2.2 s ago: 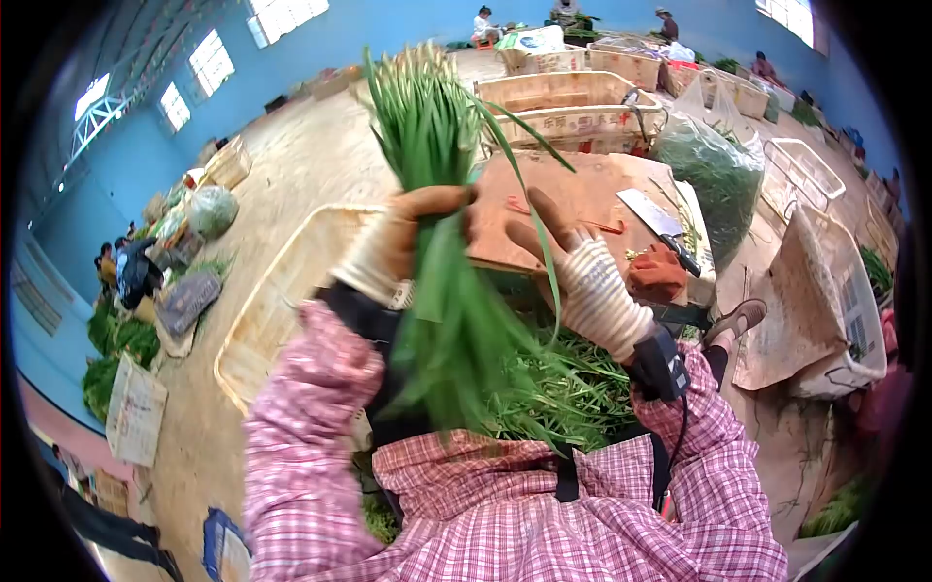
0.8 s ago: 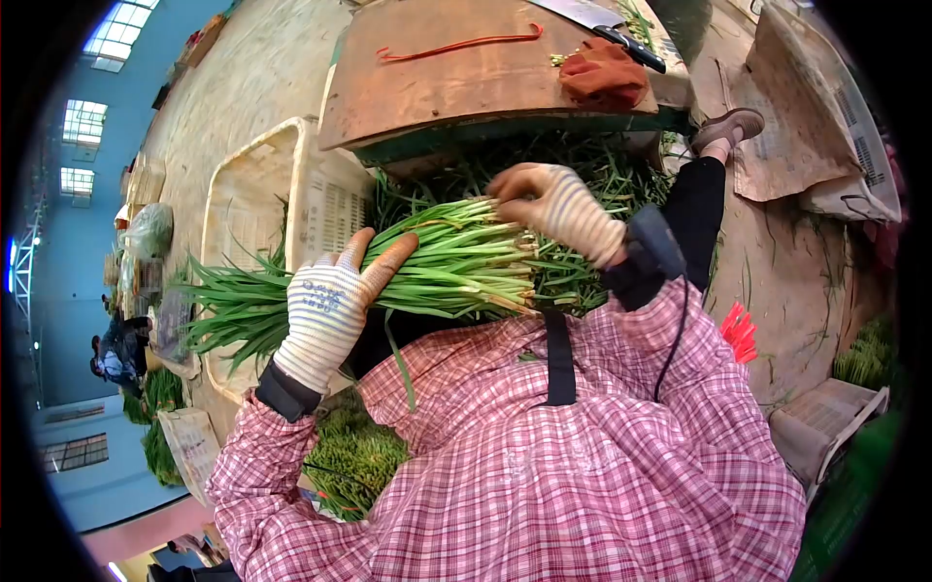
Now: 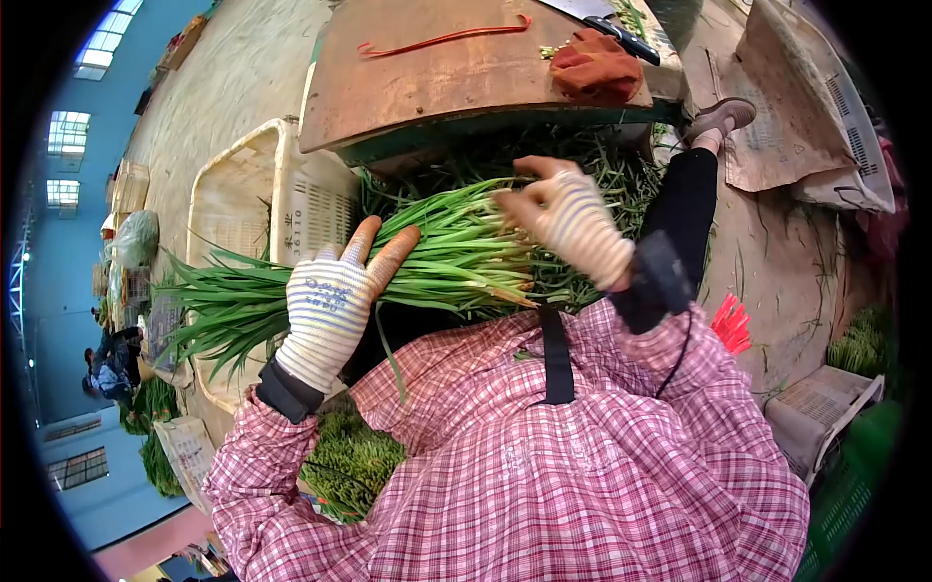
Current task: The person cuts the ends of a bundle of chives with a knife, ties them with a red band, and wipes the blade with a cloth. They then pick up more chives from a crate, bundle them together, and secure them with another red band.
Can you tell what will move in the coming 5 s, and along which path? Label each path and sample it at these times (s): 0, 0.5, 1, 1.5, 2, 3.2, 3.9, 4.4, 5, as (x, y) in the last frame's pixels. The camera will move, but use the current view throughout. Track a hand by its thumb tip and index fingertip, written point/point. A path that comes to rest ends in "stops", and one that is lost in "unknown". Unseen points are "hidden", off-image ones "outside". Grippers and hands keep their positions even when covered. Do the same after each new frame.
bunch of green chives: (364, 279) (363, 279) (374, 278) (406, 283) (428, 290) (396, 315) (402, 309) stops
left hand: (361, 272)/(409, 230) (347, 281)/(393, 234) (374, 318)/(374, 261) (426, 317)/(422, 259) (445, 321)/(434, 268) (414, 340)/(402, 287) (419, 336)/(428, 300) (417, 328)/(429, 308) (417, 328)/(428, 305)
right hand: (506, 198)/(519, 199) (563, 193)/(576, 174) (553, 186)/(531, 179) (505, 213)/(511, 195) (495, 215)/(495, 208) (578, 170)/(585, 160) (503, 223)/(503, 212) (489, 259)/(488, 252) (472, 227)/(465, 232)

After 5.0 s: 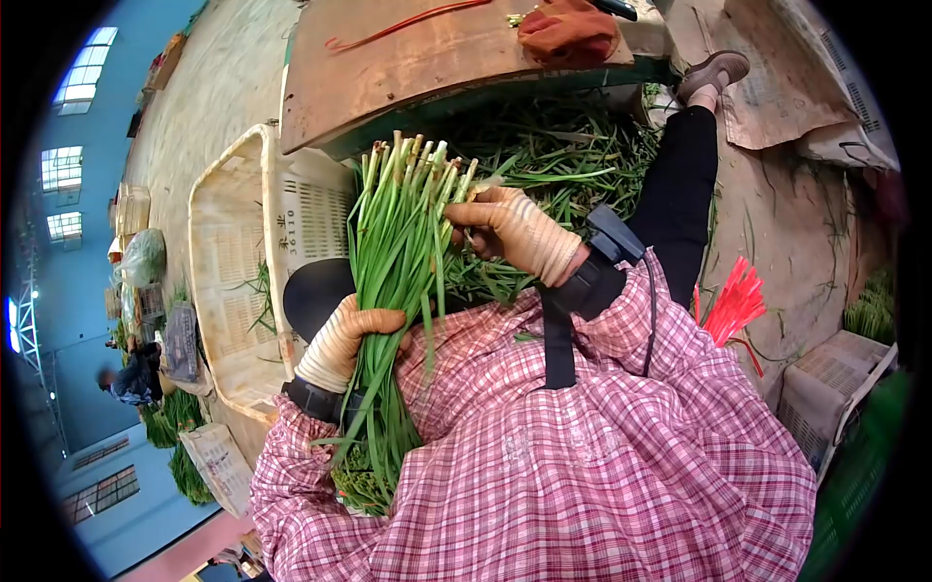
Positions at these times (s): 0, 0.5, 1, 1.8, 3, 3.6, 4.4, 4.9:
bunch of green chives: (387, 298) (389, 301) (388, 299) (408, 300) (408, 304) (398, 303) (391, 305) (384, 310)
left hand: (401, 319)/(414, 293) (405, 321)/(412, 301) (409, 317)/(414, 288) (432, 315)/(429, 280) (422, 333)/(421, 285) (414, 337)/(423, 294) (399, 330)/(411, 295) (396, 333)/(410, 303)
right hand: (450, 210)/(446, 215) (476, 193)/(477, 178) (474, 201)/(485, 207) (456, 207)/(446, 187) (526, 152)/(518, 145) (507, 204)/(476, 178) (495, 217)/(482, 195) (496, 244)/(495, 232)

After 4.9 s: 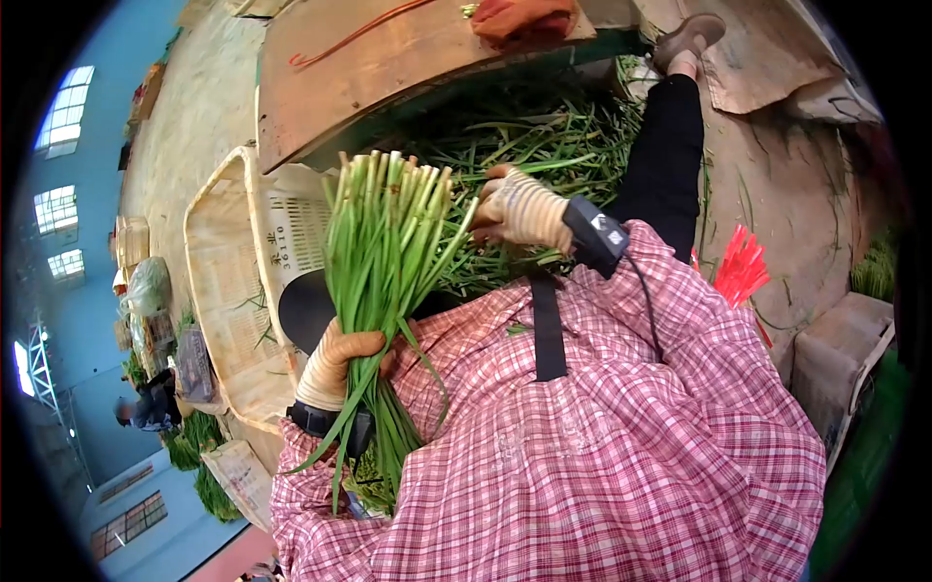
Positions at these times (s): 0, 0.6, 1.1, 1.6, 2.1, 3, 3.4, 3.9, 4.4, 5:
bunch of green chives: (367, 317) (400, 320) (404, 329) (407, 334) (401, 319) (392, 316) (400, 317) (412, 324) (409, 318) (416, 331)
left hand: (380, 339)/(394, 308) (419, 340)/(424, 309) (430, 347)/(431, 303) (429, 353)/(434, 312) (416, 344)/(427, 314) (412, 333)/(410, 300) (423, 336)/(420, 301) (432, 339)/(432, 307) (432, 338)/(431, 301) (429, 350)/(432, 312)
right hand: (478, 239)/(476, 227) (442, 151)/(439, 157) (448, 114)/(458, 122) (470, 88)/(481, 102) (468, 115)/(459, 115) (473, 144)/(463, 136) (489, 115)/(482, 118) (459, 106)/(458, 107) (460, 172)/(448, 147) (468, 165)/(450, 144)

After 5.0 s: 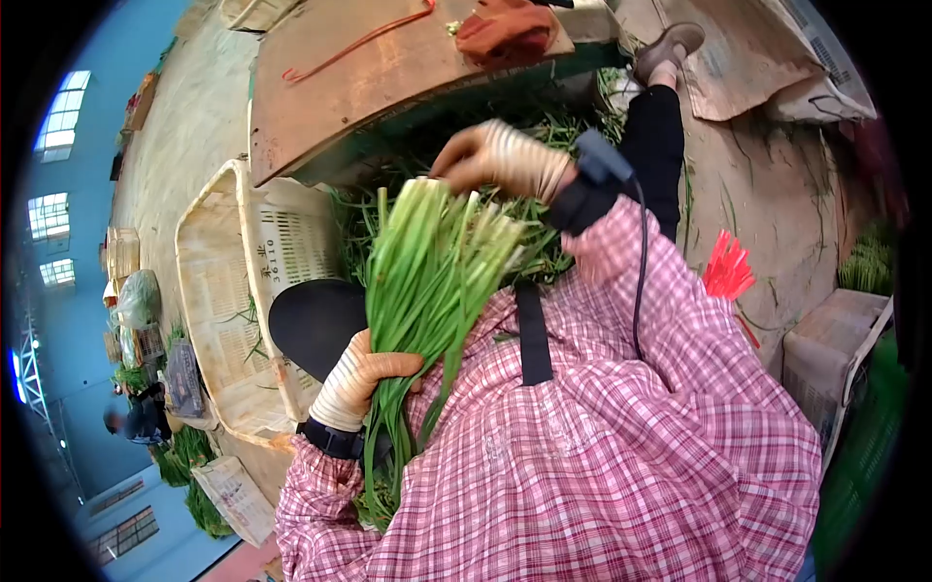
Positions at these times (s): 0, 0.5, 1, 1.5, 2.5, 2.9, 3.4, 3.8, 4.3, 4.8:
bunch of green chives: (403, 338) (370, 325) (359, 324) (352, 311) (395, 304) (369, 305) (366, 325) (371, 321) (383, 320) (382, 326)
left hand: (417, 356)/(419, 320) (380, 349)/(388, 318) (368, 344)/(375, 317) (372, 329)/(359, 295) (351, 305)/(368, 195) (392, 331)/(387, 263) (395, 350)/(370, 273) (404, 345)/(374, 269) (413, 345)/(393, 280) (414, 350)/(387, 278)
right hand: (453, 178)/(435, 158) (515, 131)/(510, 150) (535, 123)/(520, 124) (445, 135)/(406, 151) (402, 111)/(407, 87) (454, 75)/(429, 94) (449, 121)/(433, 133) (434, 157)/(425, 136) (424, 189)/(410, 170) (430, 167)/(422, 145)

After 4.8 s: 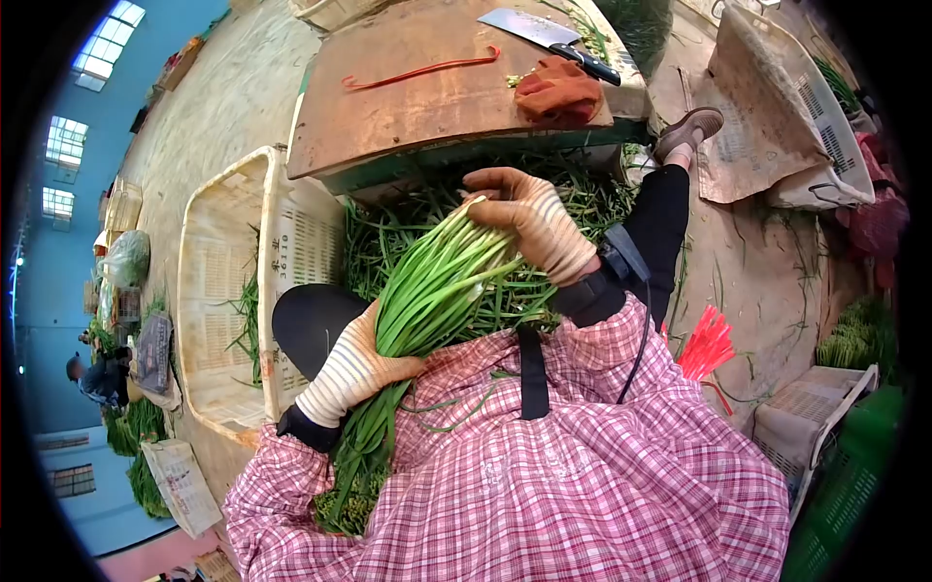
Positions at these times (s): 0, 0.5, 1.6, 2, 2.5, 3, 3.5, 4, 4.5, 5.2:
bunch of green chives: (400, 338) (400, 344) (404, 339) (402, 340) (403, 334) (395, 334) (391, 337) (389, 337) (389, 331) (376, 290)
left hand: (429, 364)/(411, 294) (415, 362)/(387, 289) (397, 359)/(400, 290) (395, 357)/(398, 287) (397, 353)/(396, 283) (386, 358)/(401, 286) (380, 359)/(403, 291) (375, 359)/(383, 297) (383, 349)/(387, 293) (387, 323)/(401, 285)
right hand: (479, 202)/(472, 181) (481, 212)/(474, 193) (505, 237)/(490, 229) (495, 249)/(493, 237) (501, 241)/(498, 232) (504, 233)/(495, 232) (505, 253)/(498, 252) (490, 248)/(474, 245) (501, 236)/(489, 237) (450, 190)/(431, 191)

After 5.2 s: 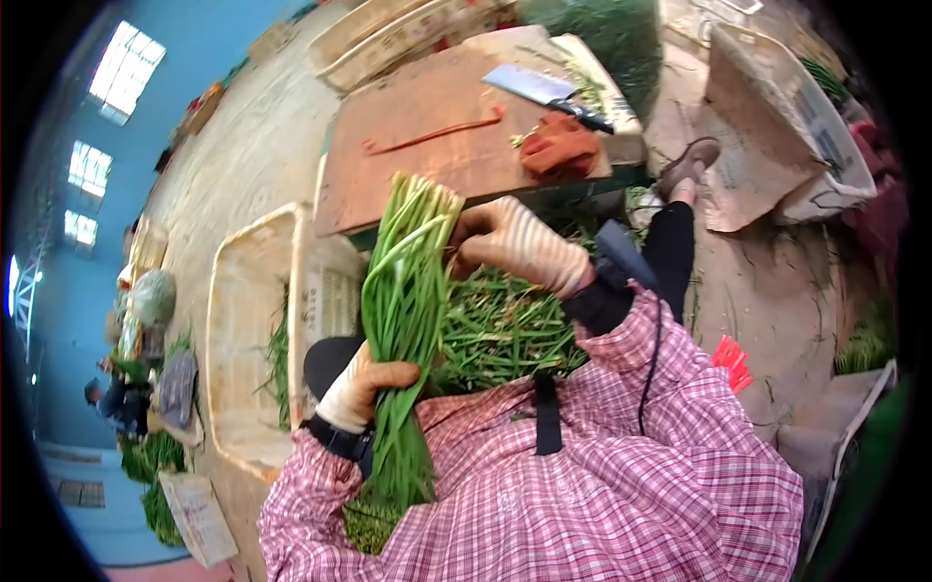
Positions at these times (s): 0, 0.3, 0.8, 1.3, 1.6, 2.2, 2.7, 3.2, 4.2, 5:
bunch of green chives: (400, 342) (369, 348) (402, 347) (377, 386) (387, 391) (402, 377) (412, 381) (404, 403) (413, 389) (383, 292)
rust-red cloth: (559, 147) (546, 148) (487, 235) (448, 271) (502, 221) (501, 239) (462, 295) (539, 238) (477, 249) (506, 144)
left hand: (411, 371)/(423, 337) (390, 385)/(396, 329) (429, 366)/(420, 302) (400, 408)/(390, 340) (406, 423)/(414, 367) (421, 397)/(420, 351) (440, 399)/(421, 345) (428, 425)/(425, 365) (433, 408)/(431, 351) (410, 312)/(408, 260)
right hand: (462, 253)/(446, 253) (550, 141)/(552, 131) (462, 216)/(453, 206) (440, 278)/(427, 244) (514, 187)/(494, 198) (489, 224)/(478, 205) (470, 265)/(457, 230) (538, 214)/(525, 209) (491, 218)/(481, 210) (493, 124)/(502, 118)

